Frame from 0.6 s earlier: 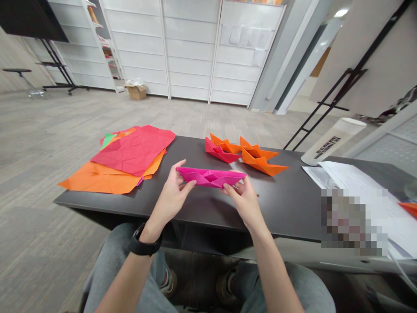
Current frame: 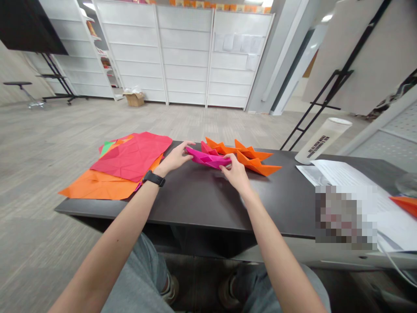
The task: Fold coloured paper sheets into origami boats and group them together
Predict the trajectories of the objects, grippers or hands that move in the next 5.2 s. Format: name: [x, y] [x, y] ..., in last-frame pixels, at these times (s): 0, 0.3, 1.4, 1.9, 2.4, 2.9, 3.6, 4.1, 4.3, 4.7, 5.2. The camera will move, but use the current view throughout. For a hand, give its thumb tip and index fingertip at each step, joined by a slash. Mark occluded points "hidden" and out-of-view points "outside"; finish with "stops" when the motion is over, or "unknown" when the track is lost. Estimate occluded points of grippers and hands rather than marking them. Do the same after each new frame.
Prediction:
red paper sheet: [134, 156] [134, 156] [134, 156] [134, 156] [134, 156] [134, 156] [137, 158] [139, 162] [139, 162] [145, 264] outside
left hand: [193, 157]/[196, 146] [194, 160]/[196, 157] [195, 160]/[196, 159] [195, 158]/[197, 153] [157, 162]/[156, 156] [149, 181]/[140, 177] [135, 177]/[131, 170] [127, 179]/[125, 177] [124, 175]/[127, 172] [154, 242]/[165, 230] [187, 294]/[213, 282]
right hand: [221, 166]/[223, 158] [219, 170]/[222, 163] [223, 169]/[225, 165] [219, 167]/[227, 159] [252, 233]/[242, 221] [174, 283]/[173, 277] [170, 294]/[171, 286] [171, 296]/[170, 285] [172, 295]/[171, 284] [179, 281]/[174, 272] [225, 251]/[222, 235]

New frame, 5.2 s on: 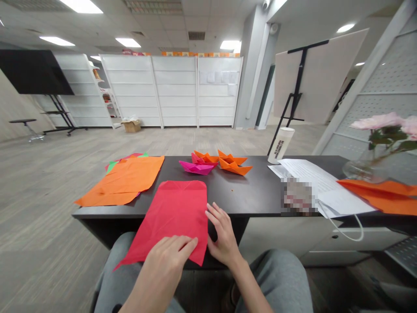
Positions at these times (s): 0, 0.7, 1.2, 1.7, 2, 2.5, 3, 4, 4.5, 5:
red paper sheet: [175, 217] [194, 227] [188, 209] [183, 208] [182, 208] [183, 198] [187, 189] stops
left hand: [178, 249]/[197, 243] [153, 204]/[163, 199] [169, 229]/[179, 218] [167, 224]/[174, 215] [165, 220]/[173, 218] [163, 219]/[169, 218] [167, 208]/[165, 210] [181, 217]/[182, 206] [191, 226]/[200, 213] [179, 218]/[187, 209]
right hand: [209, 231]/[205, 214] [224, 221]/[213, 219] [223, 220]/[212, 217] [216, 228]/[207, 216] [218, 225]/[208, 214] [218, 225]/[211, 224] [215, 208]/[220, 207] [215, 211]/[214, 206] [200, 224]/[195, 210] [215, 220]/[208, 209]

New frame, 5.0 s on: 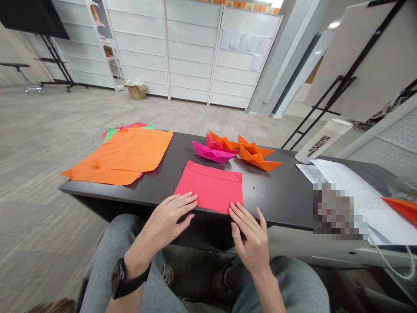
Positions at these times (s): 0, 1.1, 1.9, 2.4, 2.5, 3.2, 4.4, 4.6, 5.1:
red paper sheet: [210, 187] [219, 212] [215, 208] [216, 200] [211, 205] [211, 194] [208, 206] [208, 206] [213, 189]
left hand: [190, 214]/[200, 204] [194, 216]/[207, 221] [186, 206]/[193, 208] [194, 202]/[190, 211] [192, 209]/[193, 211] [190, 202]/[196, 199] [187, 205]/[197, 205] [187, 203]/[196, 205] [194, 192]/[192, 187]
right hand: [234, 224]/[227, 210] [255, 237]/[256, 212] [230, 237]/[231, 215] [232, 215]/[229, 212] [233, 215]/[229, 214] [229, 220]/[225, 213] [232, 215]/[230, 212] [234, 215]/[233, 214] [232, 199]/[237, 209]

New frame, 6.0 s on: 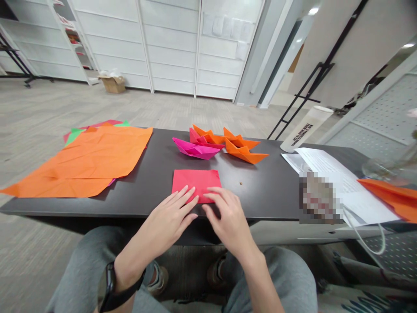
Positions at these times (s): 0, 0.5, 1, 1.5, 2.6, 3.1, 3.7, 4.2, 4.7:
red paper sheet: [197, 184] [196, 185] [196, 185] [197, 180] [195, 186] [189, 184] [190, 187] [193, 194] [194, 192]
left hand: [194, 216]/[199, 200] [175, 214]/[184, 201] [173, 202]/[174, 188] [175, 193]/[174, 175] [185, 205]/[193, 197] [186, 207]/[196, 202] [190, 229]/[198, 209] [164, 209]/[173, 202] [190, 200]/[193, 194]
right hand: [206, 204]/[204, 198] [216, 215]/[209, 196] [226, 200]/[220, 200] [218, 197]/[221, 190] [216, 205]/[212, 205] [213, 194]/[210, 195] [200, 208]/[195, 194] [202, 208]/[196, 200] [201, 209]/[195, 201]

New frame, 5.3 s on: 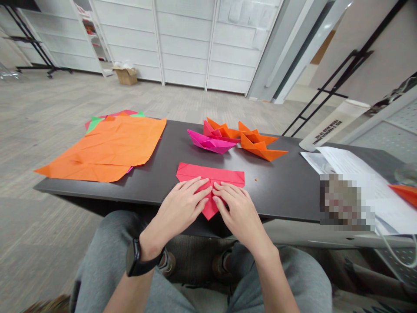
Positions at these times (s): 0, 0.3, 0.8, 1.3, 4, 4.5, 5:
right hand: [216, 197]/[210, 193] [221, 180]/[218, 168] [226, 180]/[221, 176] [224, 187]/[215, 188] unknown

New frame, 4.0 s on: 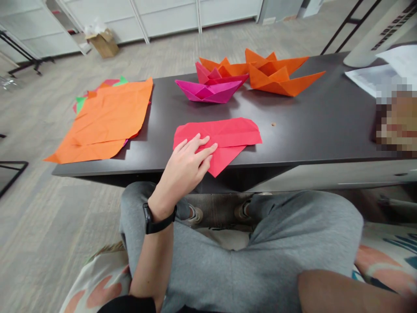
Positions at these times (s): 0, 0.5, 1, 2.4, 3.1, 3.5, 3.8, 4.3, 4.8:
red paper sheet: [218, 142] [215, 143] [213, 142] [211, 144] [212, 143] [212, 143] [212, 143] [213, 157] [218, 139]
left hand: [206, 156]/[214, 146] [207, 156]/[214, 146] [207, 156]/[215, 146] [207, 156]/[215, 146] [207, 156]/[215, 146] [200, 153]/[207, 147] [197, 151]/[203, 145] [188, 163]/[198, 160] [183, 143]/[170, 124]

